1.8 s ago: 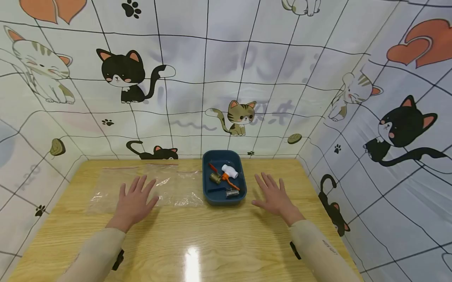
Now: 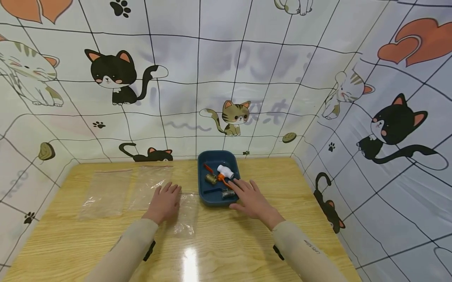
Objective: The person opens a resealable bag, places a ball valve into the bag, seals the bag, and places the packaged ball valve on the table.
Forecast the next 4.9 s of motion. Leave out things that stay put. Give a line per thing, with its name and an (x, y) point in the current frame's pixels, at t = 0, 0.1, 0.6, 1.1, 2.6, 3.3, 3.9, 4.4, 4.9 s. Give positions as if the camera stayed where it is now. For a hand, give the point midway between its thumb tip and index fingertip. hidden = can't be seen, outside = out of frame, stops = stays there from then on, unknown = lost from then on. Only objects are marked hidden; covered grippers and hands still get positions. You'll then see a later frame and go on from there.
clear resealable plastic bag: (182, 215) (182, 216) (183, 224) (182, 224) (190, 217) (188, 220) (192, 215) stops
left hand: (182, 195) (181, 196) (181, 204) (180, 201) (191, 190) (195, 194) (193, 198) (196, 198) (198, 199)

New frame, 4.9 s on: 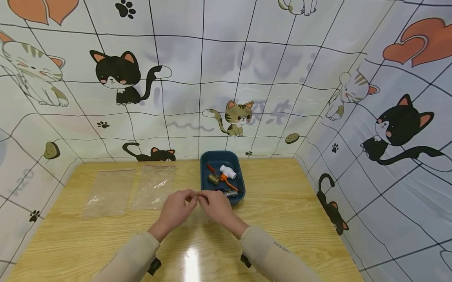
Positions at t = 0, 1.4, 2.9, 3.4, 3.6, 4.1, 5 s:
left hand: (200, 199) (192, 208) (195, 199) (196, 199) (196, 199) (194, 199) (192, 195)
right hand: (199, 196) (198, 203) (200, 200) (199, 200) (200, 200) (200, 202) (209, 209)

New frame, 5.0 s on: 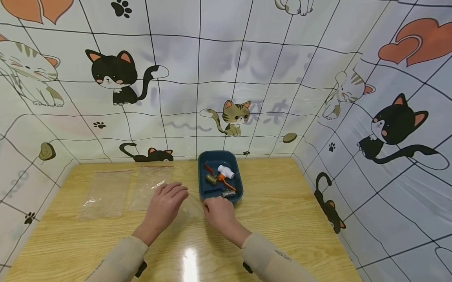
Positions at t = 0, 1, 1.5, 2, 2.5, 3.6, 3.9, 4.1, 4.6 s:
left hand: (190, 195) (195, 207) (194, 208) (192, 212) (193, 210) (187, 207) (188, 206) stops
right hand: (207, 209) (202, 203) (203, 202) (209, 202) (211, 198) (208, 191) (221, 188) (227, 186) (227, 186)

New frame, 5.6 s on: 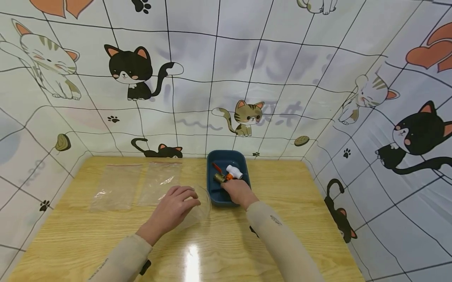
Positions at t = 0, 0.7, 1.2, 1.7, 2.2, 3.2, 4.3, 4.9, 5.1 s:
silver ball valve with blue handle: (220, 190) (221, 190) (222, 191) (222, 189) (228, 189) (228, 196) hidden hidden hidden
right hand: (229, 191) (229, 193) (226, 190) (227, 187) (230, 188) (244, 193) (223, 190) (216, 198) (216, 198)

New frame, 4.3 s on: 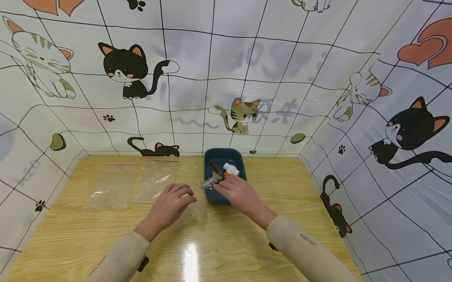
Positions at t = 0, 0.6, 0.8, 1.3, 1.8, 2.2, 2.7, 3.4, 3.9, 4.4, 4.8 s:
clear resealable plastic bag: (189, 208) (189, 209) (189, 209) (190, 210) (191, 212) (191, 214) (190, 215) stops
silver ball valve with blue handle: (211, 183) (203, 191) (203, 192) (203, 194) (200, 194) (199, 196) (195, 206) (195, 216) stops
right hand: (220, 188) (213, 195) (213, 196) (211, 198) (207, 200) (204, 202) (200, 208) (203, 217) (206, 205) stops

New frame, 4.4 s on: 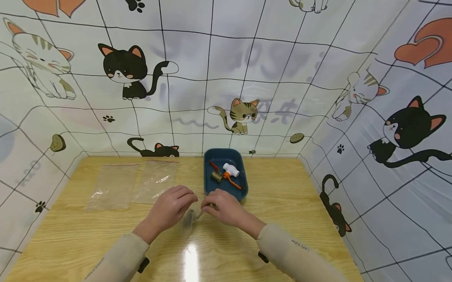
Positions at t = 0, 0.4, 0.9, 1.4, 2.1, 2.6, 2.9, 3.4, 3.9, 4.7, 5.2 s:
clear resealable plastic bag: (191, 217) (192, 217) (198, 216) (202, 214) (205, 214) (205, 216) (205, 216) (198, 216) stops
silver ball valve with blue handle: (191, 218) (193, 215) (196, 219) (199, 221) (205, 221) (207, 220) (206, 221) (194, 219) stops
left hand: (199, 201) (196, 204) (189, 203) (192, 206) (194, 206) (197, 201) (196, 205) (198, 205) (196, 206) (196, 205) (199, 205)
right hand: (205, 210) (205, 208) (211, 205) (219, 200) (212, 199) (203, 203) stops

